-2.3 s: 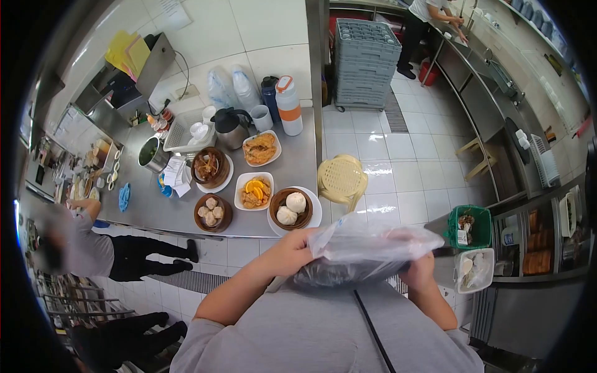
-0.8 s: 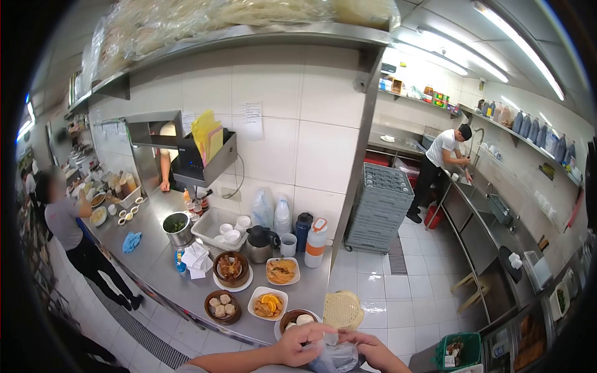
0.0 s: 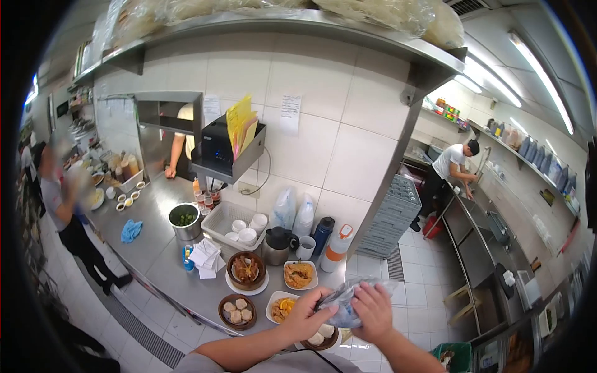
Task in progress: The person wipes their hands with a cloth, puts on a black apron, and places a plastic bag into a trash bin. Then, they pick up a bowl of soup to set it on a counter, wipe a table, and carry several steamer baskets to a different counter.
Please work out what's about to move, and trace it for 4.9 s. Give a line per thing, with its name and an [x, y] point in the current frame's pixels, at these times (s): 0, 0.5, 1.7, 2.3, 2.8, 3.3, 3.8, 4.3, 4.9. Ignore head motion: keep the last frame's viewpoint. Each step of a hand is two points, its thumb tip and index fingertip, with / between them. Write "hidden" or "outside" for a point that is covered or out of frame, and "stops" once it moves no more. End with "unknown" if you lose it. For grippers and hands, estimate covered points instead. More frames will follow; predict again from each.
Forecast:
clear plastic bag with dark contents: [354, 302] [483, 28] hidden hidden hidden hidden hidden hidden hidden
left hand: [334, 308]/[336, 293] [268, 314]/[267, 300] outside outside unknown
right hand: [352, 313]/[356, 296] [479, 35]/[486, 26] [436, 96]/[458, 63] outside outside outside unknown

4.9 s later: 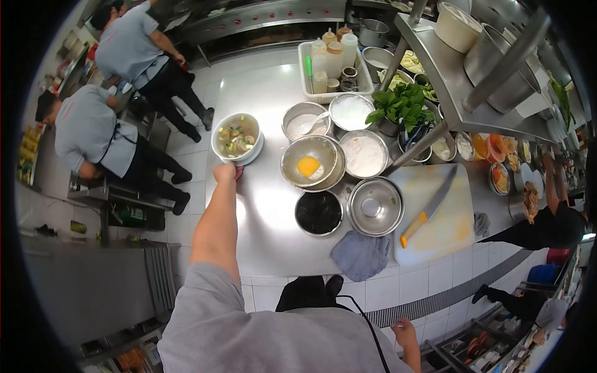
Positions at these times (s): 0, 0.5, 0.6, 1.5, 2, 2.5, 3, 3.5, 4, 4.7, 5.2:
white bowl of soup: [237, 138] [237, 221] [237, 236] [253, 280] [337, 332] outside outside outside outside outside outside
left hand: [234, 160]/[234, 160] [232, 237]/[230, 236] [232, 251]/[230, 250] [244, 285]/[244, 277] [310, 323]/[313, 311] [417, 372]/[422, 365] outside outside outside/[489, 371] outside outside
right hand: [392, 325]/[399, 317] [357, 311]/[360, 295] [340, 312]/[342, 295] [282, 280]/[283, 268] [359, 341]/[361, 327] outside outside outside outside outside outside

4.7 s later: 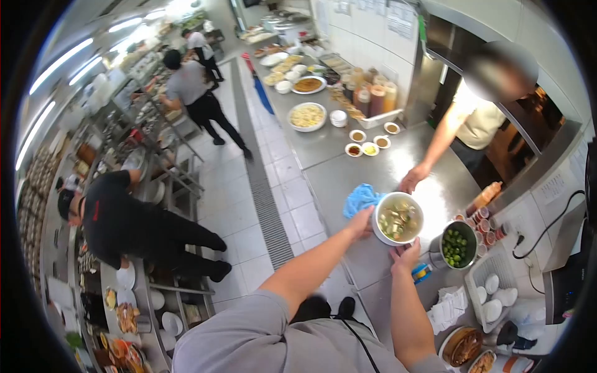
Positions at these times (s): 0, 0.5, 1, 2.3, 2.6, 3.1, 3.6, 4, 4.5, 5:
white bowl of soup: [398, 218] [413, 200] [432, 159] hidden hidden hidden hidden hidden hidden hidden
left hand: [373, 203]/[377, 208] [389, 185]/[389, 195] [388, 166]/[391, 170] outside outside outside outside unknown
right hand: [417, 235]/[413, 234] [438, 217]/[428, 217] [440, 206]/[435, 207] outside outside outside unknown

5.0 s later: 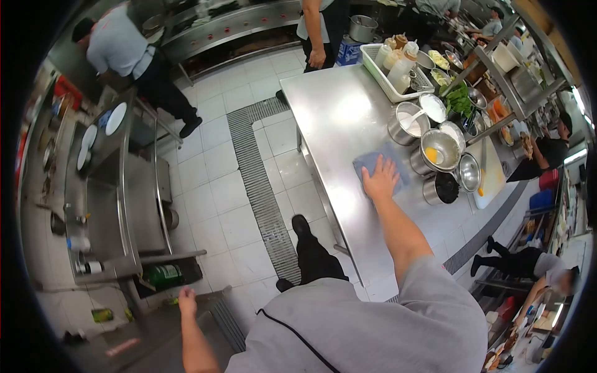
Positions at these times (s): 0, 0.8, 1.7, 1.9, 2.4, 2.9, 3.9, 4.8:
gray-blue cloth: [378, 173] [342, 71] [313, 91] [337, 145] [412, 235] hidden hidden hidden
left hand: [193, 288]/[190, 285] [198, 255]/[198, 254] [191, 162]/[192, 160] [203, 154]/[204, 151] [212, 177]/[212, 171] [178, 230]/[176, 230] [123, 184]/[116, 173] [122, 183]/[115, 172]
right hand: [365, 167]/[383, 153] [323, 69]/[333, 59] [295, 86]/[312, 79] [317, 140]/[338, 132] [401, 230]/[417, 222] [344, 179]/[355, 169] [222, 173]/[229, 171] [223, 174]/[229, 174]

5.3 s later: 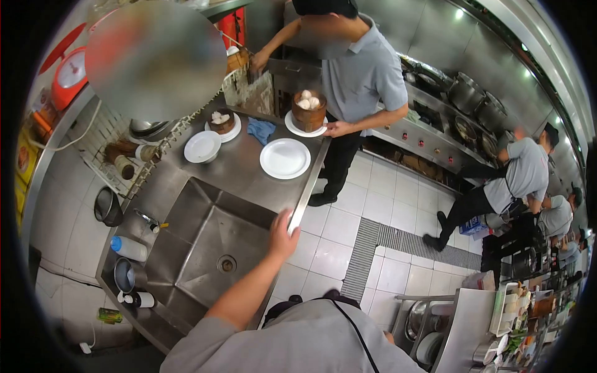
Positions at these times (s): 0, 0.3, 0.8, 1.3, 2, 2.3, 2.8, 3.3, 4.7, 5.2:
stacked bamboo dumpling steamers on a plate: [309, 111] [309, 111] [336, 61] [247, 151] [235, 234] [227, 246] [216, 307] [234, 329] outside hidden
single bamboo dumpling steamer on a plate: [221, 121] [221, 121] [221, 121] [221, 121] [221, 121] [221, 121] [221, 121] [265, 132] outside hidden
left hand: [299, 227]/[290, 209] [297, 132]/[293, 137] [294, 119]/[293, 117] [234, 178]/[227, 174] [234, 240]/[230, 240] [228, 261]/[220, 258] [222, 319]/[214, 316] [246, 333]/[243, 335] outside outside
right hand: [372, 331]/[372, 330] [381, 325]/[380, 326] [370, 218]/[371, 216] [272, 141]/[268, 141] [278, 206]/[279, 209] [273, 211]/[273, 214] [254, 163]/[253, 167] [267, 150]/[262, 151] outside unknown

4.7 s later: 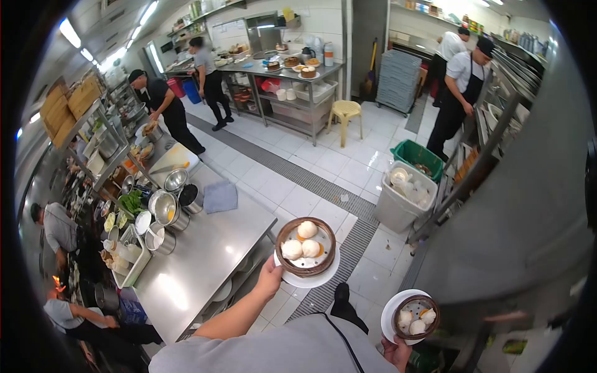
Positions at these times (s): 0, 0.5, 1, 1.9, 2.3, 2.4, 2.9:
stacked bamboo dumpling steamers on a plate: [307, 248] [275, 193] [260, 140] [253, 101] [243, 86] [243, 83] [244, 77]
single bamboo dumpling steamer on a plate: [414, 317] [390, 156] [335, 113] [292, 69] [283, 68] [282, 68] [280, 64]
left hand: [286, 263]/[287, 250] [264, 210]/[260, 201] [252, 150]/[249, 147] [251, 101]/[248, 105] [240, 87]/[239, 89] [240, 84]/[240, 86] [240, 77]/[240, 79]
right hand: [396, 335]/[400, 323] [388, 183]/[388, 175] [340, 134]/[338, 133] [298, 82]/[297, 83] [287, 79]/[287, 81] [286, 78]/[286, 80] [282, 74]/[281, 77]

